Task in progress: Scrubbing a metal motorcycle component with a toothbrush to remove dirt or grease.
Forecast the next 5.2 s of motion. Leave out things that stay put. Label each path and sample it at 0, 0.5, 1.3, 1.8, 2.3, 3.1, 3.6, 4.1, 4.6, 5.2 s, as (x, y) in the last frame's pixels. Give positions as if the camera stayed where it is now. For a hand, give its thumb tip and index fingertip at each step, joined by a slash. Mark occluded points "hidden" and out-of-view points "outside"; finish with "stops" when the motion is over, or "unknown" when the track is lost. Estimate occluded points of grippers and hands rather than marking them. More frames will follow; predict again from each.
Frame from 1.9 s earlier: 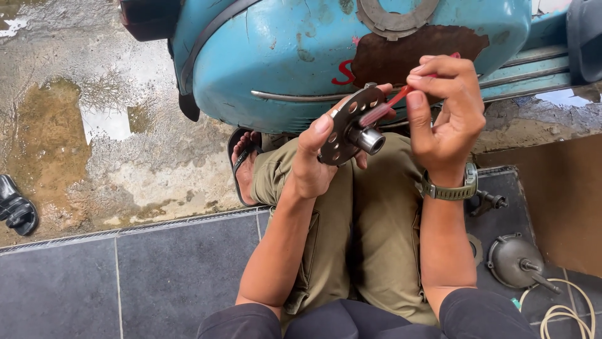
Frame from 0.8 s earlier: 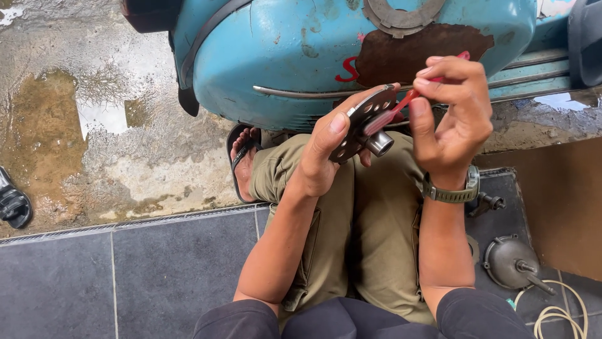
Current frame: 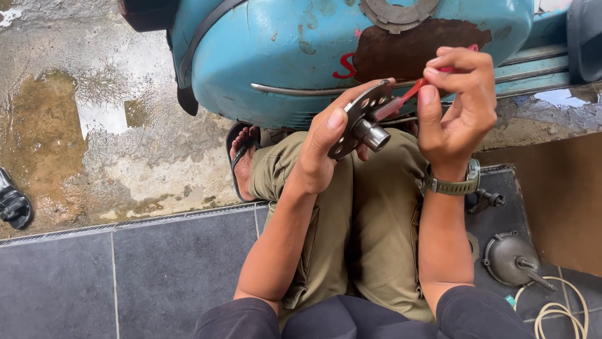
perforated metal clutch plate with hub: (360, 121) (349, 116) (339, 118) (339, 121) (338, 126) (349, 151) (352, 155) stops
red toothbrush: (416, 89) (391, 93) (379, 100) (375, 106) (384, 104) (392, 124) (404, 123) (396, 134) (405, 123) (404, 122)
left hand: (345, 113)/(387, 83) (332, 106)/(370, 79) (324, 104)/(357, 84) (323, 107)/(357, 86) (318, 115)/(359, 90) (333, 147)/(370, 107) (337, 148)/(374, 111) stops
right hand: (432, 82)/(427, 80) (402, 90)/(399, 87) (393, 93)/(391, 94) (387, 100)/(386, 102) (395, 99)/(393, 100) (403, 122)/(401, 119) (419, 117)/(417, 115) (405, 137)/(404, 127) (413, 126)/(414, 118) (414, 122)/(412, 118)

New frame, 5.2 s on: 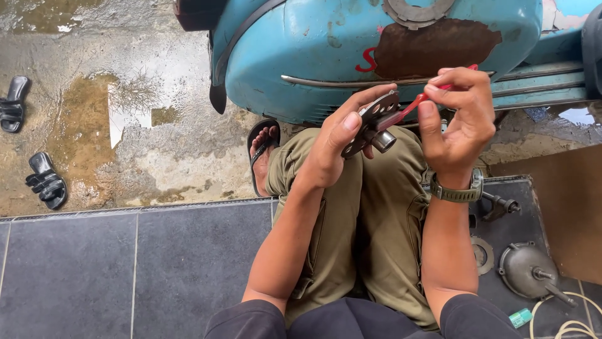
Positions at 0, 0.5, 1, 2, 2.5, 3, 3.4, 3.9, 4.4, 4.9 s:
left hand: (359, 115)/(392, 88) (351, 115)/(390, 87) (348, 115)/(391, 89) (344, 111)/(394, 89) (342, 111)/(393, 88) (344, 111)/(394, 88) (339, 111)/(391, 86) (338, 113)/(391, 86) stops

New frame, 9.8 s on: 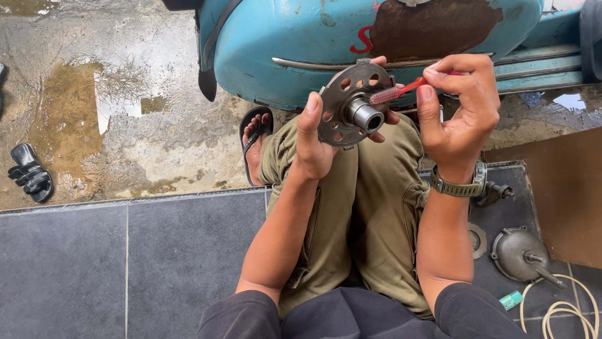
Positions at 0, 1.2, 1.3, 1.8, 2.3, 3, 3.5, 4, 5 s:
perforated metal clutch plate with hub: (355, 105) (354, 104) (355, 105) (356, 106) (357, 105) (395, 46) (385, 32) (387, 20) outside
red toothbrush: (418, 83) (419, 83) (416, 83) (421, 82) (424, 80) (454, 8) outside outside outside
left hand: (317, 95)/(380, 62) (315, 91)/(380, 61) (315, 94)/(380, 61) (317, 95)/(382, 62) (320, 94)/(383, 61) outside/(431, 21) outside/(417, 11) outside/(419, 4) outside
right hand: (427, 82)/(427, 80) (430, 82)/(428, 78) (427, 83)/(426, 80) (431, 82)/(429, 80) (433, 79)/(433, 77) outside outside outside outside

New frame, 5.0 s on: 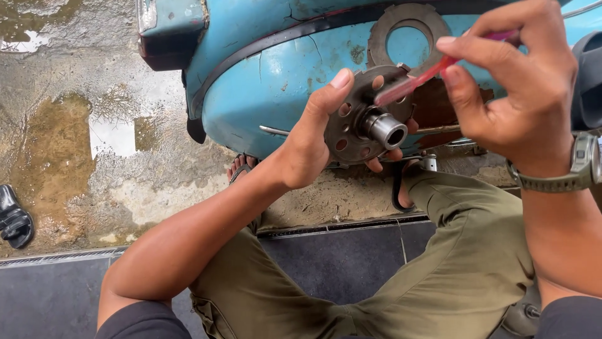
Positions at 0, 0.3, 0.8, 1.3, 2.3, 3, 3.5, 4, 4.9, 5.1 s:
perforated metal clutch plate with hub: (367, 117) (364, 112) (361, 109) (356, 113) (354, 109) stops
red toothbrush: (438, 67) (432, 69) (437, 60) (426, 70) (427, 69) (426, 69) (421, 76) (431, 63) (432, 62) (427, 67)
left hand: (343, 73)/(411, 86) (337, 69)/(407, 78) (326, 67)/(402, 72) (323, 69)/(391, 78) (318, 66)/(396, 77) (313, 64)/(399, 76) (313, 63)/(400, 77) (311, 63)/(397, 73) stops
right hand: (450, 67)/(445, 42) (440, 71)/(437, 45) (445, 67)/(438, 45) (431, 73)/(426, 57) (438, 70)/(428, 52) (435, 71)/(429, 56) (430, 79)/(423, 64) (440, 65)/(436, 48) (446, 63)/(437, 46) (439, 69)/(433, 52)

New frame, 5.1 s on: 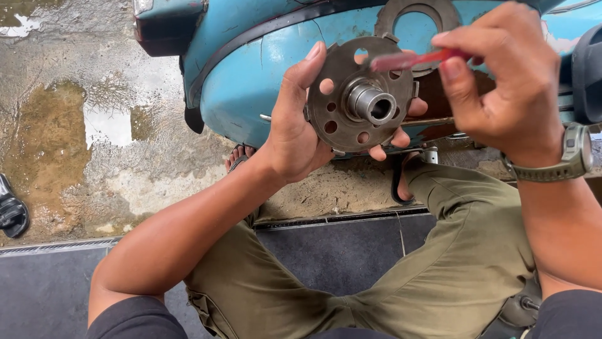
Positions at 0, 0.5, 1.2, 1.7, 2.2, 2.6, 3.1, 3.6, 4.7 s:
perforated metal clutch plate with hub: (361, 95) (360, 95) (360, 92) (359, 93) (358, 92) (357, 93) (357, 92) (357, 92) (361, 121)
red toothbrush: (436, 56) (430, 67) (443, 51) (432, 65) (438, 59) (435, 61) (437, 60) (434, 62) (422, 88)
left hand: (318, 47)/(409, 57) (319, 47)/(409, 71) (316, 46)/(409, 58) (314, 46)/(410, 66) (315, 45)/(407, 69) (314, 45)/(407, 63) (314, 43)/(403, 67) (313, 44)/(405, 63) (328, 73)/(405, 100)
right hand: (449, 57)/(442, 40) (442, 70)/(436, 50) (454, 52)/(446, 34) (443, 67)/(440, 47) (451, 60)/(445, 41) (448, 64)/(444, 44) (450, 60)/(446, 43) (449, 63)/(444, 46) (437, 83)/(432, 72)

